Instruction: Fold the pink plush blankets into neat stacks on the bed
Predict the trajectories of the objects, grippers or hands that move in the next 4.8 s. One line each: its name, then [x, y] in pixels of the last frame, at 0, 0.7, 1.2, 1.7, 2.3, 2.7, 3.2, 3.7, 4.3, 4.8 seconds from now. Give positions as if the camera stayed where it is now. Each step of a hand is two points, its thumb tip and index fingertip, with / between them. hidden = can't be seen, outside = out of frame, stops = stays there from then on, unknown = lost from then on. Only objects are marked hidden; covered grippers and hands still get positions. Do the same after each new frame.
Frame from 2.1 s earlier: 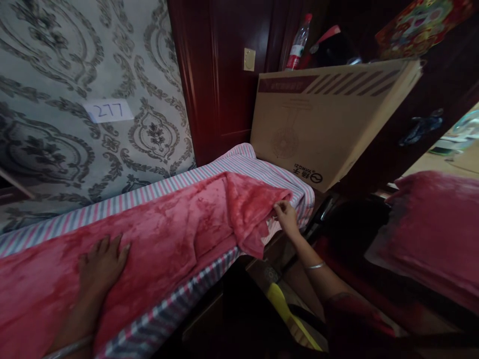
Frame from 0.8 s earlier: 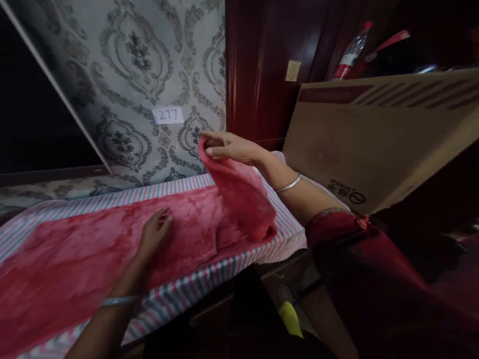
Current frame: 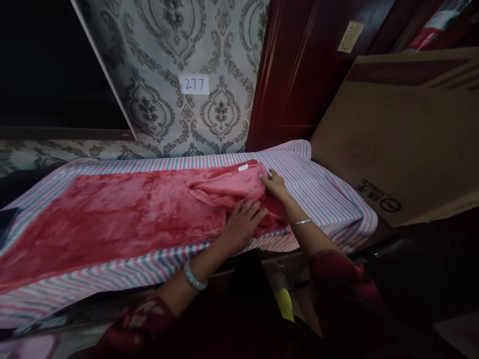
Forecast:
pink plush blanket: [157, 209] [158, 211] [160, 213] [162, 210] [164, 211] [165, 211] [167, 211] [167, 210] [164, 211] [160, 207]
left hand: [254, 223]/[265, 212] [227, 207]/[233, 209] [236, 262]/[246, 246] [230, 230]/[241, 227] [243, 233]/[247, 235] [227, 254]/[243, 244] [242, 225]/[250, 222] [245, 219]/[250, 219] [218, 191]/[213, 184] [214, 180]/[213, 178]
right hand: [258, 177]/[265, 172] [240, 187]/[236, 183] [253, 174]/[256, 178] [247, 215]/[243, 213] [252, 218]/[249, 213] [254, 219]/[253, 214] [261, 207]/[260, 202] [256, 215]/[251, 211] [269, 216]/[266, 210] [285, 219]/[280, 213]

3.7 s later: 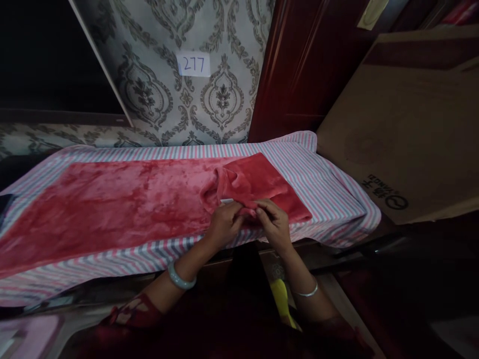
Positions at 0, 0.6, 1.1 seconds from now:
left hand: [244, 213]/[249, 213] [216, 182]/[211, 175] [212, 171]/[211, 169]
right hand: [255, 209]/[250, 205] [269, 210]/[266, 205] [286, 214]/[281, 208]

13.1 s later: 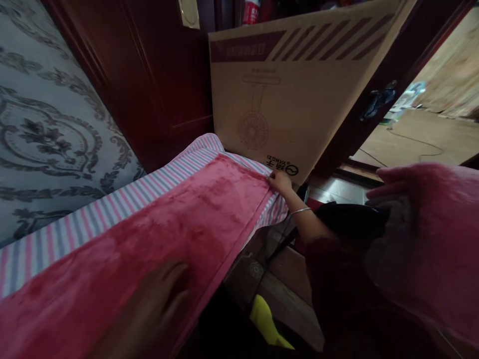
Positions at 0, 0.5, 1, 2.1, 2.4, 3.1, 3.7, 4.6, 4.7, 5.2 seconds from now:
pink plush blanket: [120, 284] [103, 299] outside outside outside [106, 343] outside [122, 324] [135, 313] [112, 349]
left hand: [177, 285]/[183, 267] [193, 294]/[203, 280] [187, 336]/[198, 306] outside outside outside outside outside outside unknown
right hand: [267, 179]/[268, 179] [275, 180]/[275, 181] [275, 186]/[275, 182] outside outside outside outside/[8, 326] [113, 251]/[127, 246] [133, 240]/[144, 235] [93, 272]/[96, 261]

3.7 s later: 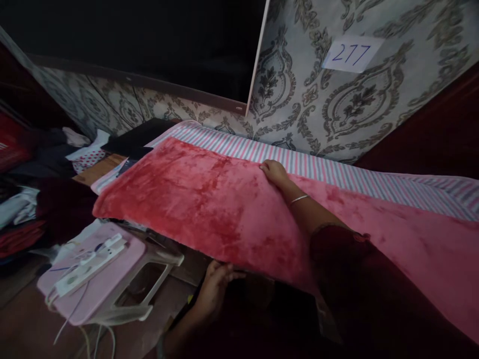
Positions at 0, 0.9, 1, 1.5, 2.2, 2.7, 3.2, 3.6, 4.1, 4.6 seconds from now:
pink plush blanket: [299, 229] [317, 226] [324, 228] [306, 227] [272, 224] [259, 216] [242, 214] [228, 211] [219, 209] [216, 208]
left hand: [234, 265]/[232, 263] [247, 269]/[245, 266] [255, 276]/[252, 269] [235, 264]/[233, 260] [205, 250]/[206, 249] [180, 241]/[182, 237] [161, 235]/[163, 231] [136, 225]/[137, 222] [107, 212]/[120, 210] [108, 209]/[115, 209]
right hand: [261, 167]/[261, 170] [316, 185]/[319, 190] [326, 190]/[331, 194] [301, 184]/[299, 179] [241, 163]/[241, 164] [224, 161]/[229, 165] [213, 157]/[216, 161] [201, 153]/[204, 156] [189, 155]/[193, 158] [191, 154]/[191, 155]

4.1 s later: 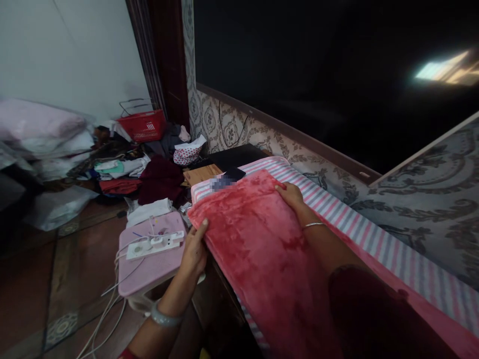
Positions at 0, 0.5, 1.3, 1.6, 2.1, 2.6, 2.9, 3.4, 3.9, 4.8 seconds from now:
pink plush blanket: [292, 269] [291, 267] [288, 263] [298, 262] [312, 270] [310, 269] [318, 271] [314, 268] stops
black smartphone: [235, 175] [235, 175] [235, 175] [235, 175] [235, 175] [235, 175] [235, 175] [235, 175] [235, 175] [227, 169]
glossy bluish smartphone: [222, 183] [222, 183] [222, 183] [222, 183] [222, 183] [222, 183] [222, 183] [222, 183] [224, 182] [213, 176]
left hand: [208, 219]/[210, 217] [210, 216]/[207, 213] [208, 213]/[203, 208] [201, 195]/[198, 186] [229, 194]/[218, 172] [227, 185]/[219, 172] [213, 189]/[210, 181] [232, 196]/[235, 194] [224, 190]/[217, 173] [213, 183]/[209, 167]
right hand: [276, 186]/[277, 190] [281, 188]/[280, 189] [277, 186]/[278, 181] [263, 205]/[260, 192] [250, 222]/[246, 208] stops

